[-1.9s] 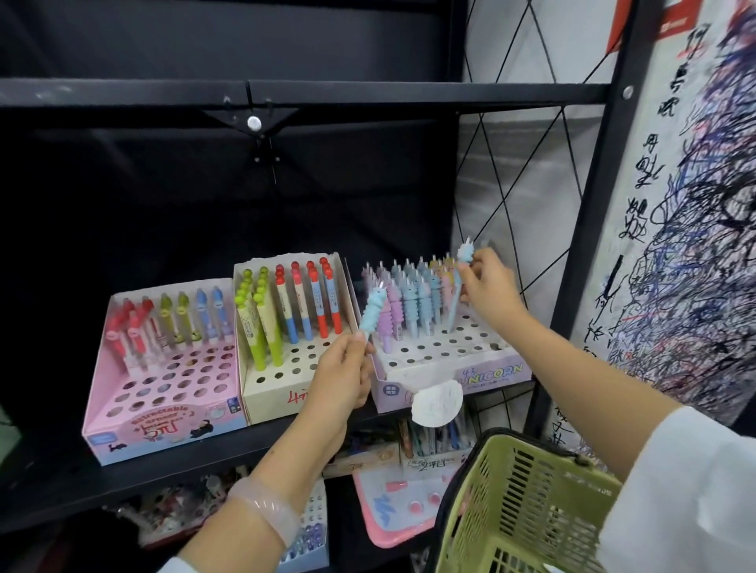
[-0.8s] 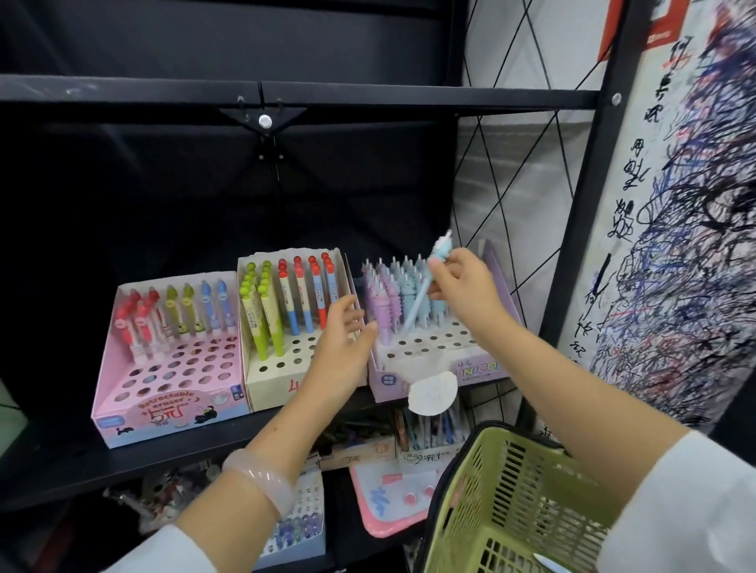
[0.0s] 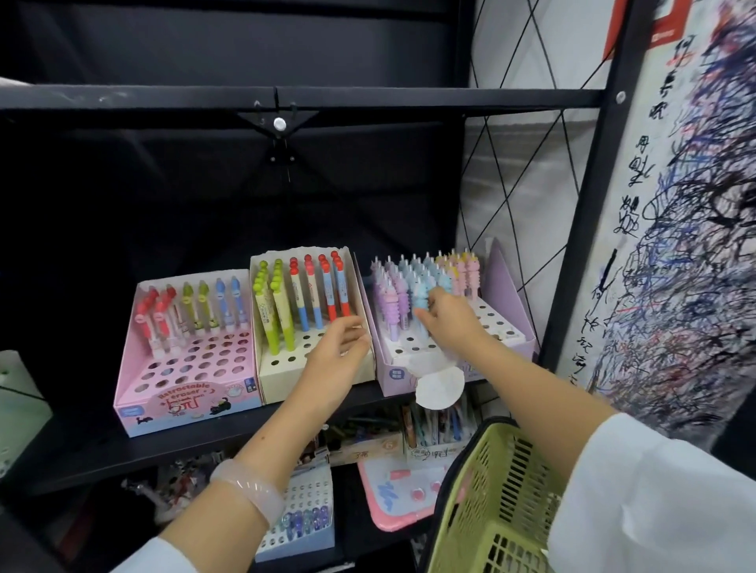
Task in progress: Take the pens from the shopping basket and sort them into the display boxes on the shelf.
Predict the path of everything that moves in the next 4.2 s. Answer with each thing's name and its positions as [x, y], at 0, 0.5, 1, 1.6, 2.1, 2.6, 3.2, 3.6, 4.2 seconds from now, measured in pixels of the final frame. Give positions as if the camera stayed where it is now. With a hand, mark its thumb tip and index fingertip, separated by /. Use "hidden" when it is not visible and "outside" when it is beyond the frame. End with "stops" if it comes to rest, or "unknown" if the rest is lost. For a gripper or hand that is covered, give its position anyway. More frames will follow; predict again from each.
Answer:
red and white eraser pen: hidden hidden hidden hidden hidden hidden [413, 356] [337, 335] [233, 302]
light blue unicorn pen: hidden hidden hidden hidden hidden [491, 509] [390, 414] [316, 387] [175, 359]
light blue unicorn pen: hidden hidden hidden hidden [560, 520] [520, 455] [386, 340] [311, 322] [167, 316]
pink unicorn pen: hidden outside outside outside [546, 458] [466, 411] [353, 345] [266, 295] hidden
red and blue ball-top pen: hidden hidden hidden hidden [533, 492] [500, 407] [369, 340] [292, 320] [143, 313]
blue and cream ball-top pen: hidden hidden hidden outside [532, 536] [493, 470] [375, 401] [304, 375] [164, 373]
left hand: [366, 329]/[367, 310] [494, 468]/[501, 457] [516, 551]/[526, 549] [513, 545]/[525, 543] [570, 538]/[541, 485] [532, 450]/[531, 425] [408, 377]/[414, 378] [331, 354]/[325, 340] [192, 346]/[189, 341]
right hand: [416, 308]/[428, 309] [523, 439]/[515, 440] outside outside [517, 473]/[524, 467] [516, 383]/[485, 386] [419, 315]/[410, 307] [350, 294]/[329, 299] [236, 257]/[235, 248]

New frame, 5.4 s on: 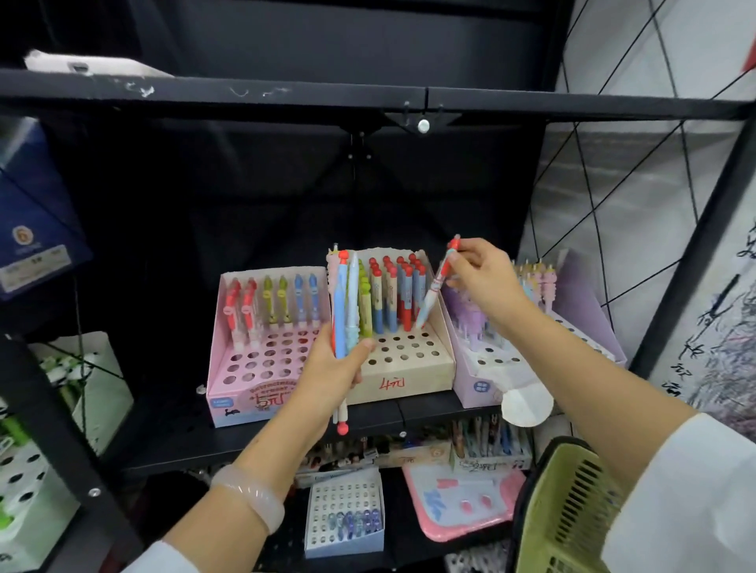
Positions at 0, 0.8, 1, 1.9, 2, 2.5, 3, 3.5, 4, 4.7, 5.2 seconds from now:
red and white eraser pen: [437, 284] [297, 279] [276, 288] [229, 323] [229, 330] stops
light blue unicorn pen: hidden [243, 334] [201, 341] [197, 346] [194, 345] [256, 348] [471, 315] [544, 302] [520, 319] stops
light blue unicorn pen: [353, 305] [233, 298] [190, 308] [183, 320] [180, 321] [240, 304] [439, 300] [480, 303] [481, 305] [559, 279] [535, 315]
pink unicorn pen: [333, 284] hidden hidden hidden hidden hidden [432, 282] [477, 291] [476, 296] [491, 299] [499, 293]
red and blue ball-top pen: [341, 295] [218, 299] [174, 309] [172, 322] [167, 321] [224, 302] [417, 302] [455, 305] [452, 309] [467, 306] [474, 301]
blue and cream ball-top pen: [341, 358] [231, 360] [188, 368] [185, 376] [181, 376] [243, 366] [431, 352] [462, 354] [461, 355] [463, 349] [466, 345]
left hand: [371, 333]/[361, 321] [258, 330]/[253, 322] [216, 339]/[212, 332] [212, 350]/[211, 343] [209, 349]/[209, 343] [270, 336]/[266, 309] [459, 330]/[455, 322] [483, 329]/[480, 332] [482, 328]/[481, 334] [478, 320]/[493, 335] [485, 319]/[498, 327]
right hand: [450, 251]/[445, 243] [303, 238]/[299, 232] [275, 256]/[277, 250] [219, 297]/[225, 291] [217, 307]/[227, 297] [254, 314]/[248, 323] [482, 280]/[465, 282] [544, 276]/[552, 273] [511, 316]/[519, 304] [557, 290]/[551, 280] [530, 326]/[536, 326]

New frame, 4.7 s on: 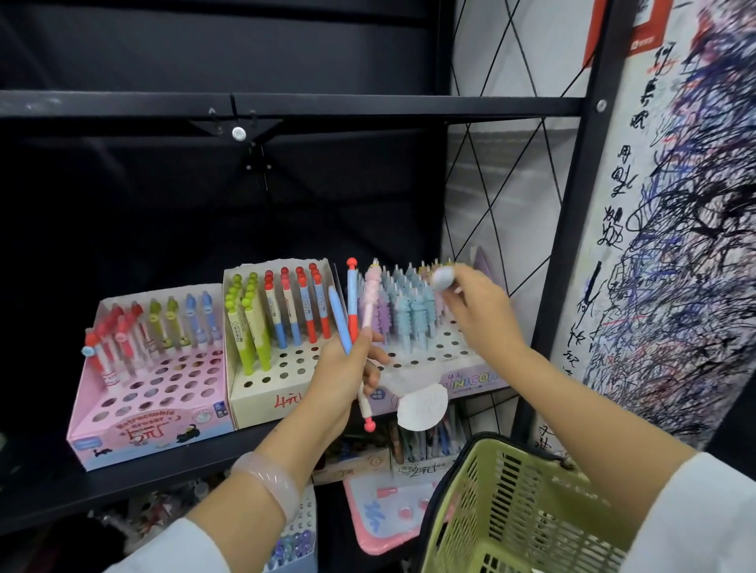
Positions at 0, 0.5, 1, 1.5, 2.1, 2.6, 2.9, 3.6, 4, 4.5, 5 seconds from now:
light blue unicorn pen: [442, 279] [436, 315] [436, 317] [436, 320] [436, 320] hidden hidden hidden hidden hidden hidden
pink unicorn pen: [370, 305] [377, 297] [414, 291] [468, 273] [449, 298] [441, 298] [435, 299] [418, 300] stops
red and blue ball-top pen: [353, 313] [360, 307] [396, 304] [396, 290] [382, 283] [359, 294] [332, 276] [306, 320] stops
blue and cream ball-top pen: [351, 358] [354, 353] [385, 352] [379, 330] [364, 330] [338, 340] [259, 355] [225, 358] [229, 345] [283, 279] [280, 303]
left hand: [366, 327]/[381, 340] [372, 325]/[386, 332] [406, 320]/[420, 330] [390, 310]/[400, 312] [379, 307]/[389, 302] [356, 315]/[366, 317] [270, 323]/[279, 330] [221, 335]/[244, 335] [213, 324]/[233, 322] [221, 333]/[223, 329] [213, 359]/[219, 334]
right hand: [442, 289]/[437, 279] [433, 326]/[439, 326] [414, 276]/[403, 291] [467, 258]/[469, 263] [447, 296]/[453, 301] [357, 271]/[355, 288] [339, 246]/[339, 263] [304, 318]/[315, 329] [252, 340]/[231, 317] [278, 270]/[277, 275] [275, 291]/[283, 298]

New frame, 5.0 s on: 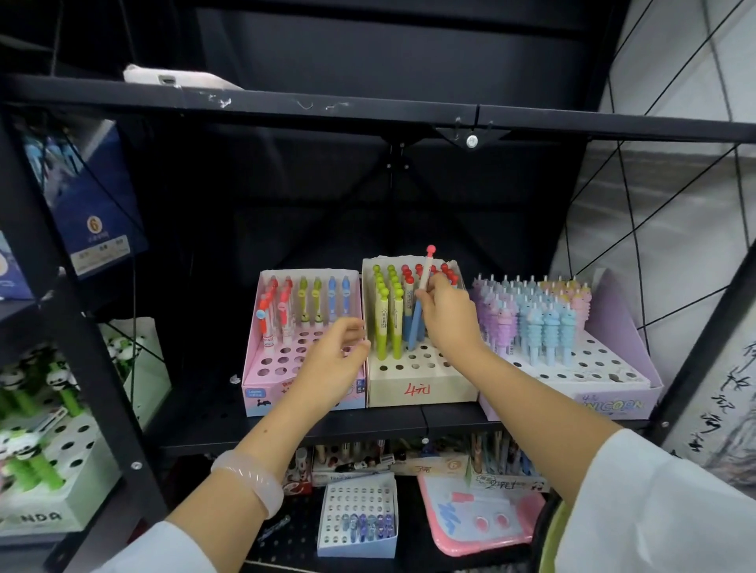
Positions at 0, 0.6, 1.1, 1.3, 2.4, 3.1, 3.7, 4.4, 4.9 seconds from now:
blue and cream ball-top pen: [421, 298] [411, 313] stops
blue and cream ball-top pen: hidden hidden hidden hidden hidden [670, 567] [584, 423] [437, 302] [428, 309]
blue and cream ball-top pen: hidden hidden hidden hidden hidden hidden [541, 459] [376, 384] [368, 384]
red and blue ball-top pen: hidden hidden hidden hidden hidden [646, 528] [536, 410] [359, 331] [349, 329]
red and blue ball-top pen: hidden hidden hidden hidden hidden [659, 500] [517, 379] [339, 307] [328, 303]
blue and cream ball-top pen: hidden hidden hidden hidden outside outside [536, 499] [372, 415] [365, 411]
purple unicorn pen: hidden hidden hidden hidden hidden [631, 523] [519, 415] [345, 347] [335, 345]
left hand: [366, 340]/[369, 318] [376, 343]/[381, 326] [570, 484]/[580, 467] [629, 565]/[635, 550] outside [669, 570]/outside [555, 431]/[556, 444] [382, 353]/[384, 364] [372, 352]/[374, 359]
right hand: [419, 285]/[424, 293] [408, 326]/[414, 326] [586, 468]/[573, 469] outside outside [637, 481]/[628, 484] [591, 394]/[595, 400] [439, 291]/[444, 286] [434, 302]/[437, 312]

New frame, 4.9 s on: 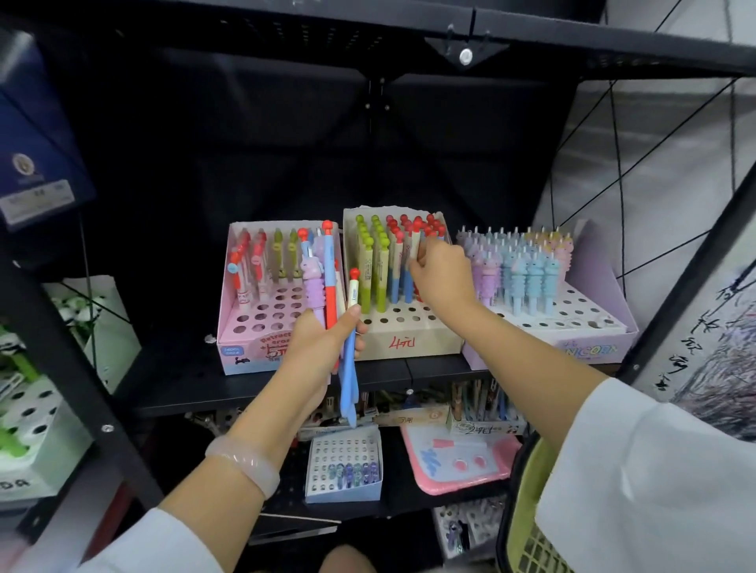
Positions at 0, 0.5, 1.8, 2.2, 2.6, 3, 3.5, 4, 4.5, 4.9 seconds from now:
blue and cream ball-top pen: [351, 337] [355, 330] [343, 319] [366, 318] [442, 250] [414, 276] hidden hidden hidden hidden
purple unicorn pen: hidden hidden [330, 273] [355, 273] [358, 280] [361, 278] [450, 265] [537, 263] [507, 272] [507, 279]
red and blue ball-top pen: [330, 281] [334, 276] [319, 279] [343, 280] [344, 288] [342, 284] [403, 283] [438, 290] stops
red and blue ball-top pen: [306, 254] [309, 248] [297, 248] [326, 247] [325, 253] [324, 249] [392, 265] [432, 281] [434, 284] [422, 292]
blue and cream ball-top pen: [348, 364] [351, 362] [336, 363] [359, 366] [352, 367] [351, 366] [408, 363] [435, 360] [437, 362] [427, 362]
purple unicorn pen: [315, 298] [318, 293] [305, 294] [328, 295] [328, 298] [326, 296] [384, 297] [417, 299] [418, 302] [404, 302]
left hand: [354, 305]/[357, 312] [359, 300]/[366, 308] [344, 301]/[351, 312] [366, 300]/[374, 307] [362, 303]/[359, 325] [360, 302]/[363, 323] [415, 298]/[424, 311] [446, 305]/[449, 317] [450, 310]/[455, 323] [438, 308]/[445, 318]
right hand: [418, 253]/[421, 264] [353, 289]/[347, 308] [393, 266]/[403, 271] [365, 288]/[362, 307] [449, 227]/[449, 239] [410, 269]/[419, 276] [446, 249]/[438, 262] [529, 256]/[536, 264] [502, 267]/[509, 269] [505, 279]/[512, 286]

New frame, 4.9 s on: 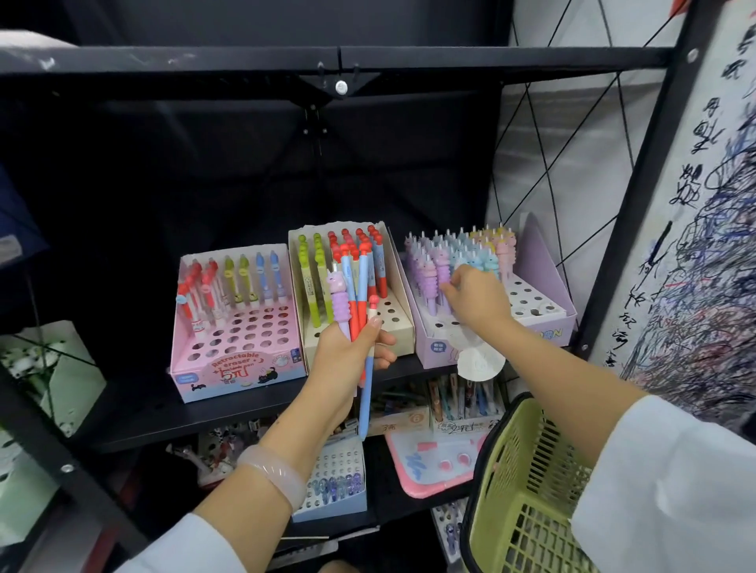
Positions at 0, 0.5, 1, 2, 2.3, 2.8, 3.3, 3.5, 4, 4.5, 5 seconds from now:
red and blue ball-top pen: [363, 301] [363, 300] [397, 254] [377, 263] hidden hidden hidden hidden hidden hidden hidden
red and blue ball-top pen: [352, 301] [342, 305] [281, 306] [282, 298] [317, 275] [364, 259] [350, 283] [318, 277] [318, 277] [318, 277] hidden
blue and cream ball-top pen: [369, 366] [365, 367] [325, 373] [331, 371] [335, 371] [322, 360] [313, 355] [315, 353] [345, 301] [352, 276] [337, 297]
purple unicorn pen: [341, 312] [340, 312] [305, 316] [317, 317] [322, 317] [303, 314] [295, 316] [295, 315] [285, 328] [281, 337] [285, 320]
left hand: [375, 314]/[381, 323] [376, 317]/[381, 319] [334, 314]/[349, 325] [346, 318]/[359, 327] [352, 323]/[363, 329] [322, 306]/[341, 313] [317, 319]/[330, 322] [320, 315]/[332, 312] [305, 322]/[318, 335] [284, 332]/[299, 334] [289, 324]/[296, 317]
right hand: [446, 279]/[456, 284] [373, 276]/[370, 300] [398, 241]/[404, 251] [328, 287]/[320, 297] [350, 259]/[346, 268] [385, 245]/[390, 249] [373, 283]/[381, 285] [330, 291]/[330, 304] [354, 257]/[348, 269] [355, 246]/[359, 257] [325, 275]/[331, 278]

